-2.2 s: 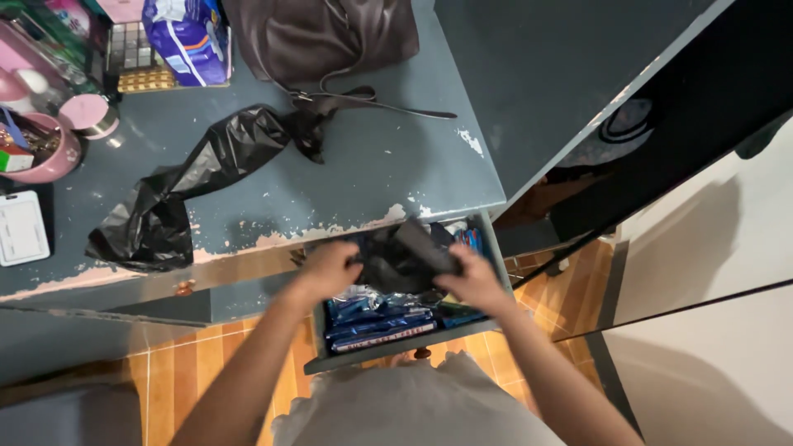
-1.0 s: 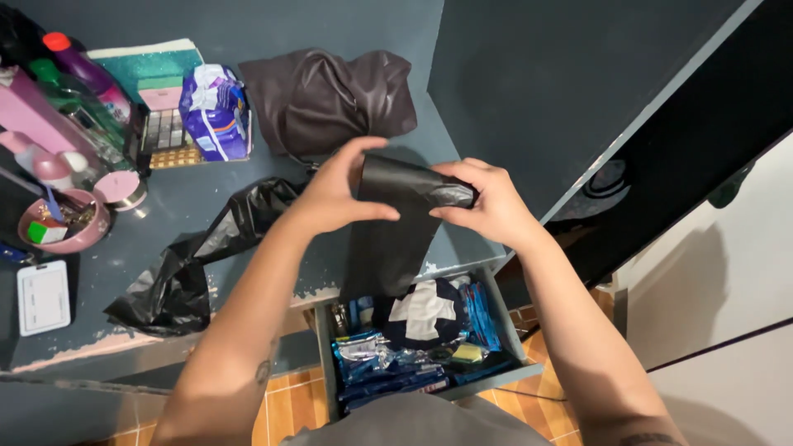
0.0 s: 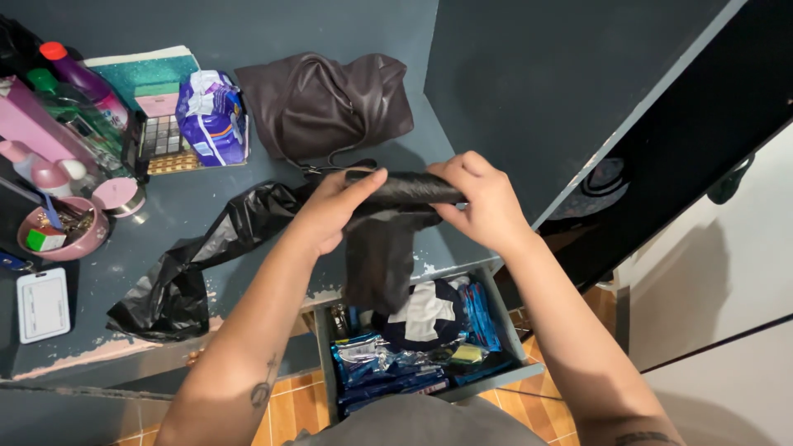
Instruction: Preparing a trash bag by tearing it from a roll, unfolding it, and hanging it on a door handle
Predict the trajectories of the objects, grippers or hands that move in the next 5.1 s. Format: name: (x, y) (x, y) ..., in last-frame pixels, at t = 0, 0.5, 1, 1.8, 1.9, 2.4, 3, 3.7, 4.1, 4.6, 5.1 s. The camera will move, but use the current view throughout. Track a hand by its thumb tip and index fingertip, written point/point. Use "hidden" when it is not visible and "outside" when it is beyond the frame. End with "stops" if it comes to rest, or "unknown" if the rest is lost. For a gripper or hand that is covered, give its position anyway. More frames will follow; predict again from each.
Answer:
roll of black trash bags: (406, 188) (405, 185) (400, 187) (396, 190) (399, 191) (397, 199) (401, 192) (396, 204) (388, 205) (398, 222) (414, 230)
left hand: (388, 176)/(389, 183) (380, 186)/(379, 168) (384, 201)/(377, 179) (373, 198)/(368, 182) (366, 180)/(367, 180) (380, 220)/(365, 169) (376, 217)/(371, 195) (337, 178)/(367, 202) (364, 215)/(364, 197) (373, 249)/(364, 205) (378, 263)/(381, 241)
right hand: (429, 198)/(431, 173) (432, 200)/(432, 165) (444, 190)/(427, 164) (435, 203)/(435, 165) (432, 204)/(431, 163) (431, 188)/(424, 175) (441, 200)/(437, 171) (425, 217)/(426, 180) (451, 189)/(431, 177) (432, 220)/(428, 202) (448, 233)/(447, 205)

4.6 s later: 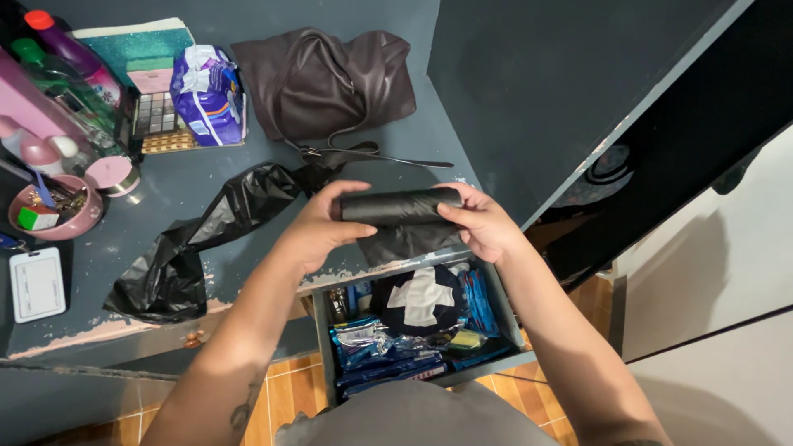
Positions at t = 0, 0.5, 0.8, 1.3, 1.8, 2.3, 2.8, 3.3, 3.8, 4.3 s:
roll of black trash bags: (399, 207) (415, 215) (414, 221) (423, 257) (515, 275) (447, 285) (487, 278) (469, 293) (412, 300) (385, 304)
navy pouch with white cross: (420, 297) (420, 297) (420, 297) (420, 297) (424, 295) (368, 283) (406, 301) (376, 280) (372, 284) (427, 318)
left hand: (373, 234)/(365, 188) (378, 248)/(381, 226) (382, 249)/(387, 225) (403, 259)/(400, 247) (450, 344)/(445, 302) (339, 290)/(345, 276) (420, 335)/(419, 308) (347, 294)/(346, 287) (341, 310)/(349, 284) (428, 355)/(420, 325)
right hand: (434, 205)/(430, 187) (450, 219)/(450, 190) (445, 229)/(447, 197) (471, 243)/(448, 251) (534, 274)/(544, 275) (473, 277)/(486, 277) (507, 269)/(519, 275) (487, 281)/(503, 284) (426, 295)/(441, 286) (434, 312)/(450, 292)

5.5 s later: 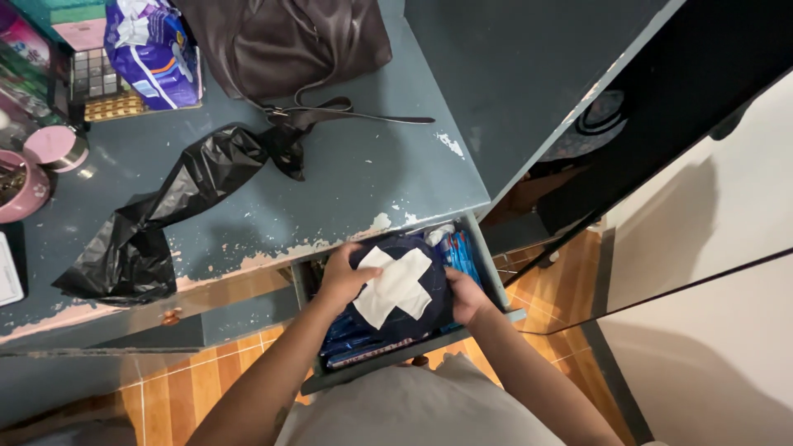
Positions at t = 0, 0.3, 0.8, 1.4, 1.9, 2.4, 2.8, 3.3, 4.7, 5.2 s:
single black trash bag: (166, 202) (166, 202) (166, 202) (166, 202) (166, 202) (166, 202) (166, 202) (166, 202) outside outside
navy pouch with white cross: (395, 286) (398, 293) (396, 266) (398, 260) (398, 260) hidden hidden hidden hidden hidden
gray wooden drawer: (401, 300) (401, 300) (401, 300) (401, 300) (400, 295) (389, 259) (382, 248) (381, 249) hidden hidden
left hand: (381, 271)/(363, 249) (382, 274)/(367, 271) (379, 281)/(360, 258) (408, 323)/(395, 280) (421, 360)/(422, 280) (382, 291)/(363, 224) (371, 231)/(363, 234) (347, 206)/(317, 178) outside unknown
right hand: (428, 266)/(421, 276) (433, 256)/(416, 276) (419, 272)/(433, 238) (426, 339)/(403, 294) (437, 339)/(413, 283) (420, 281)/(390, 218) (400, 230)/(389, 217) (397, 231)/(389, 217) outside outside

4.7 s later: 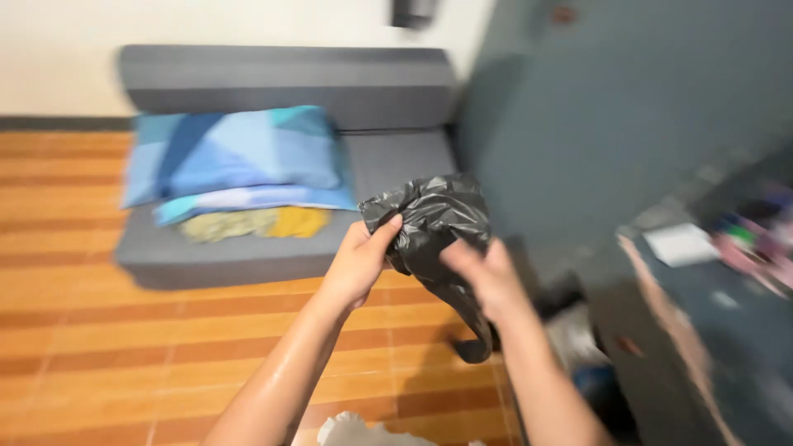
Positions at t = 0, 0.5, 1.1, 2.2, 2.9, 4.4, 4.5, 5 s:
single black trash bag: (434, 229) (201, 246) (82, 282) outside outside hidden hidden hidden
left hand: (402, 217)/(413, 228) outside/(38, 207) outside outside outside unknown
right hand: (445, 241)/(449, 220) (234, 238)/(229, 235) (59, 213)/(59, 223) outside outside unknown

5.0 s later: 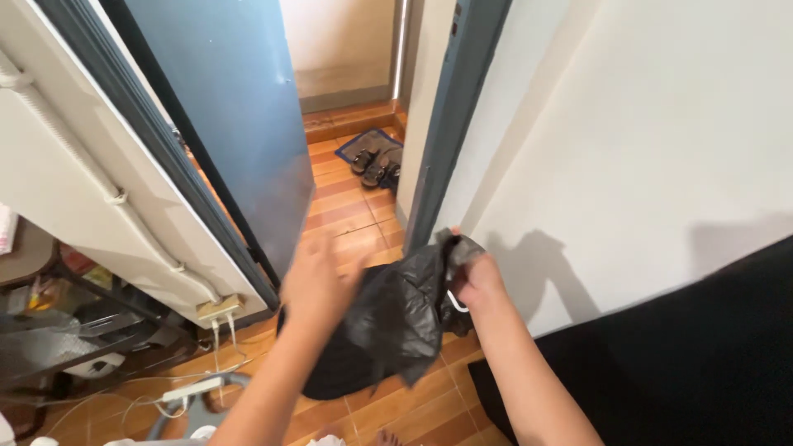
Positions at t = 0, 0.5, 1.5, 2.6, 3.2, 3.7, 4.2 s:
single black trash bag: (403, 304) (390, 269) (312, 261) (374, 196) (387, 269) (364, 207) (420, 269)
left hand: (368, 262)/(336, 235) (389, 245)/(377, 235) (324, 202)/(325, 208) (288, 229)/(282, 226) (393, 237)/(400, 243) (331, 266)/(325, 229) (341, 291)/(346, 275)
right hand: (442, 236)/(438, 234) (402, 245)/(410, 243) (333, 276)/(341, 258) (486, 217)/(487, 215) (399, 215)/(390, 204) (500, 245)/(509, 233) (429, 251)/(425, 216)

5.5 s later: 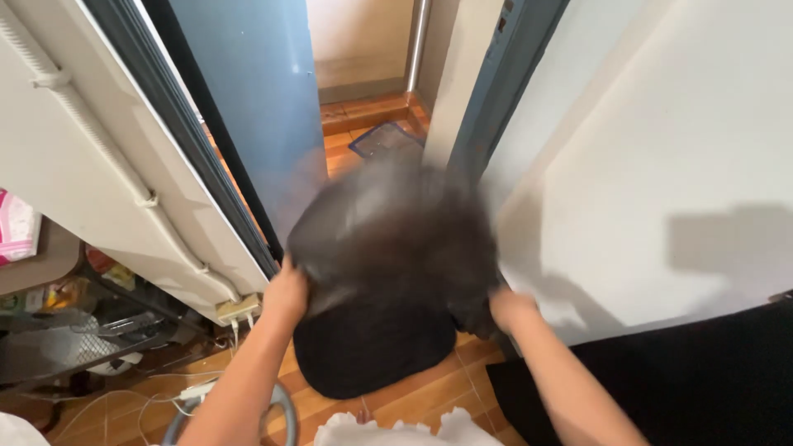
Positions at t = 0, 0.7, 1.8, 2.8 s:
single black trash bag: (394, 235) (397, 317) (390, 197) (389, 28)
left hand: (299, 281)/(303, 264) (300, 306)/(294, 264) (334, 146)/(327, 151) (378, 11)/(381, 6)
right hand: (499, 291)/(493, 280) (500, 252)/(501, 257) (457, 169)/(448, 176) outside

